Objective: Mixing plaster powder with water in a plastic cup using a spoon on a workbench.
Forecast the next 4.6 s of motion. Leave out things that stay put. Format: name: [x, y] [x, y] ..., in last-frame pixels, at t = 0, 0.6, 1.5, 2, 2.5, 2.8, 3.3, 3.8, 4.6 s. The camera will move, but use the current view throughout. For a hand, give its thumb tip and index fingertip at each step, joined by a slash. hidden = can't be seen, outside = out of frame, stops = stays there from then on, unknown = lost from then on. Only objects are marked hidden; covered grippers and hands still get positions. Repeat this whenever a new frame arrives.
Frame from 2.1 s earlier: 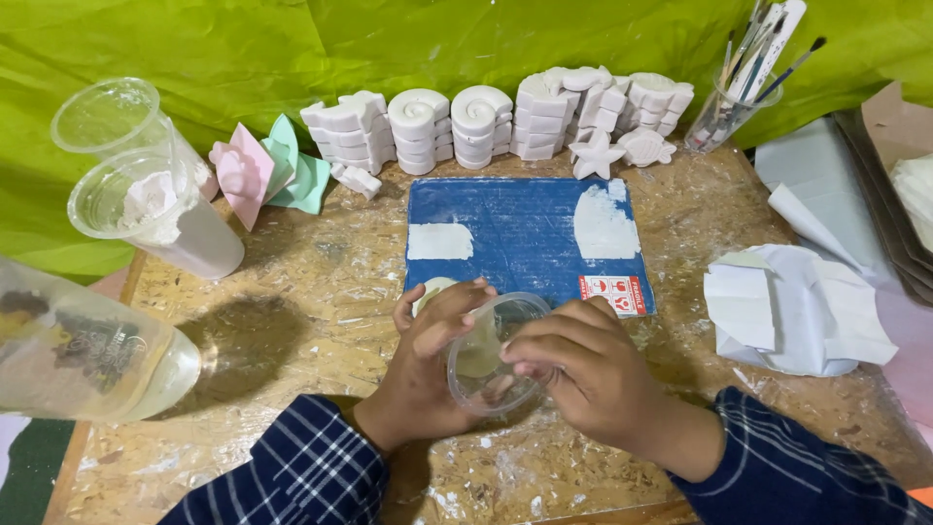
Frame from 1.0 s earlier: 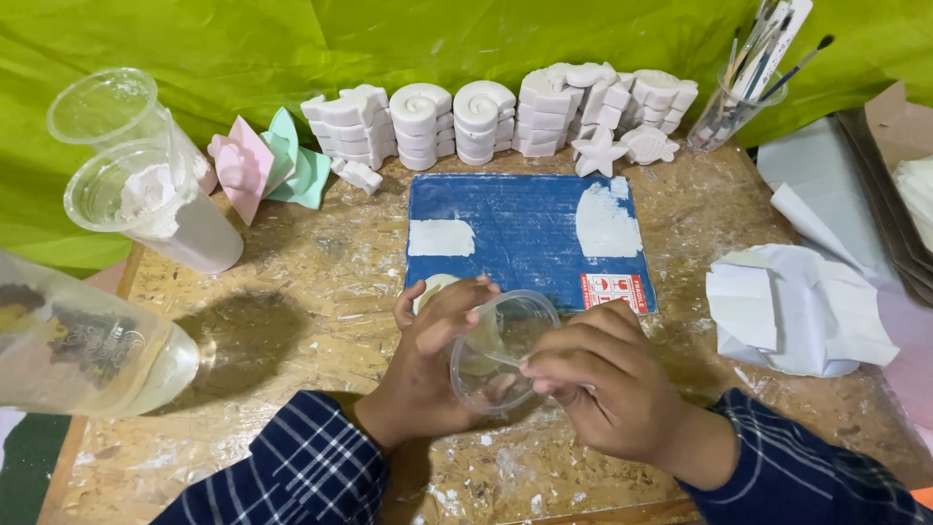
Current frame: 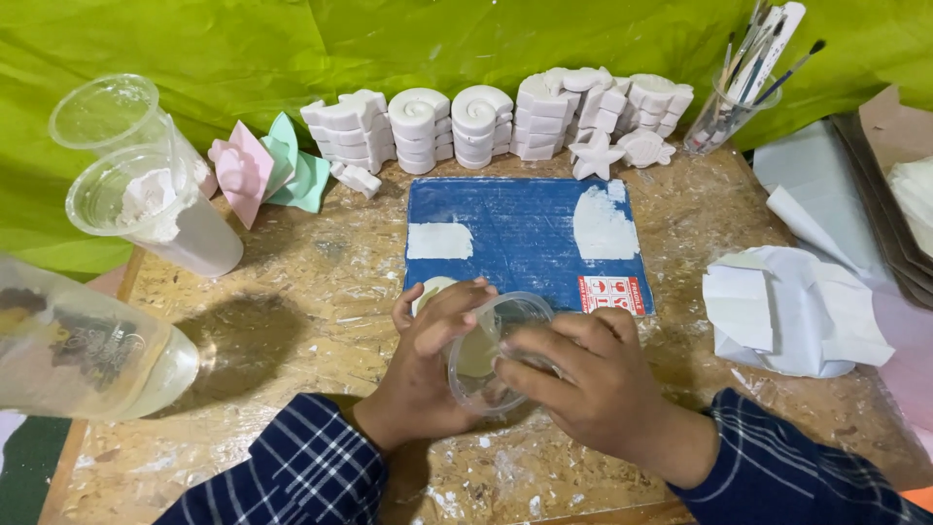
clear plastic cup with plaster mixture: [490, 344] [489, 344] [489, 343] [488, 341] [490, 342] [489, 343] [492, 346] [486, 335] [459, 319]
clear plastic spoon: [497, 347] [496, 346] [495, 353] [495, 344] [491, 365] [494, 351] [497, 355] [516, 334] [538, 299]
left hand: [515, 396]/[476, 321] [517, 401]/[476, 321] [514, 395]/[475, 322] [509, 386]/[468, 320] [514, 396]/[473, 324] [515, 403]/[476, 322] [518, 399]/[478, 326] [510, 372]/[465, 309] [493, 344]/[409, 300]
right hand: [515, 366]/[506, 365] [525, 361]/[506, 365] [533, 373]/[501, 375] [517, 361]/[509, 360] [509, 387]/[497, 386] [526, 364]/[503, 368] [528, 369]/[504, 375] [530, 343]/[518, 330] [592, 315]/[580, 299]

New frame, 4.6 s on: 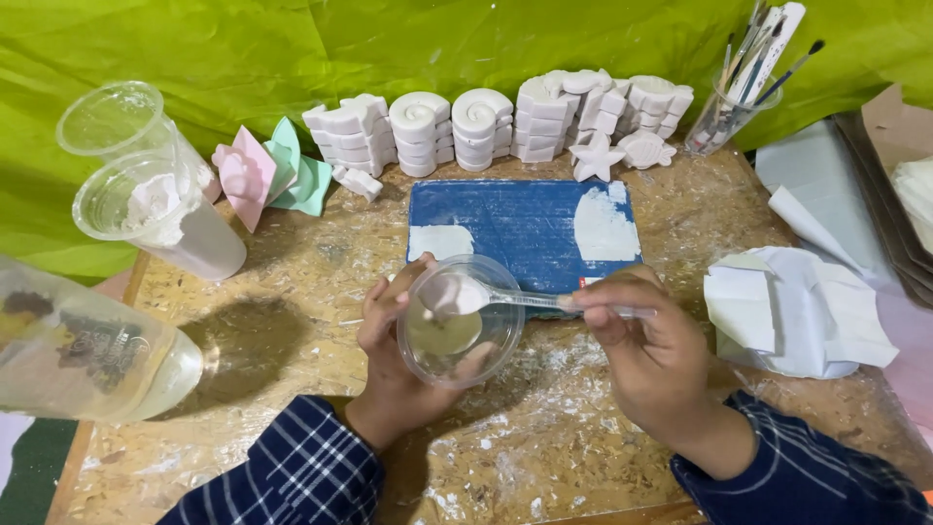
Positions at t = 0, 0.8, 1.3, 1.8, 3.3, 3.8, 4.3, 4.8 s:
clear plastic cup with plaster mixture: [458, 321] [487, 341] [484, 340] [486, 342] stops
clear plastic spoon: [536, 300] [516, 340] [520, 353] [532, 344] [520, 354] [503, 345] [517, 346] [514, 351]
left hand: [492, 346]/[408, 302] [507, 371]/[464, 324] [505, 374]/[464, 321] [503, 373]/[468, 322] [512, 387]/[481, 331] stops
right hand: [590, 316]/[578, 300] [535, 353]/[526, 340] [555, 364]/[544, 355] [542, 368]/[549, 355] [551, 355]/[543, 384] [517, 354]/[507, 360] [531, 353]/[530, 338] [533, 364]/[534, 369]

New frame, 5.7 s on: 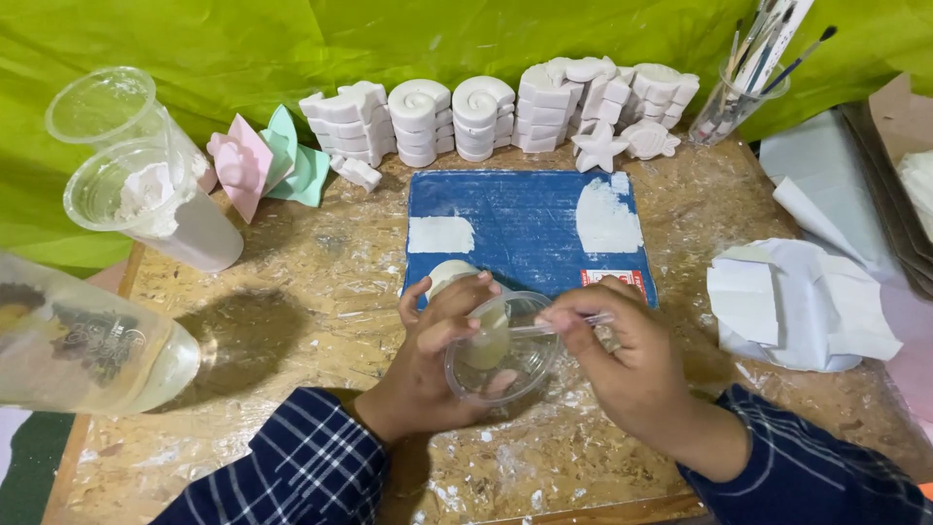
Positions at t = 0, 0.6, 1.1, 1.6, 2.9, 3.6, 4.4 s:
clear plastic spoon: [532, 330] [508, 340] [525, 328] [511, 338] [510, 338] [523, 326] [517, 343]
left hand: [516, 378]/[481, 331] [520, 385]/[487, 335] [516, 377]/[479, 328] [514, 375]/[478, 331] [514, 372]/[477, 327] [513, 379]/[472, 322] [509, 366]/[464, 320]
right hand: [557, 323]/[547, 318] [511, 359]/[517, 351] [553, 330]/[538, 320] [526, 358]/[517, 346] [536, 364]/[520, 345] [559, 334]/[536, 323] [560, 358]/[538, 347]

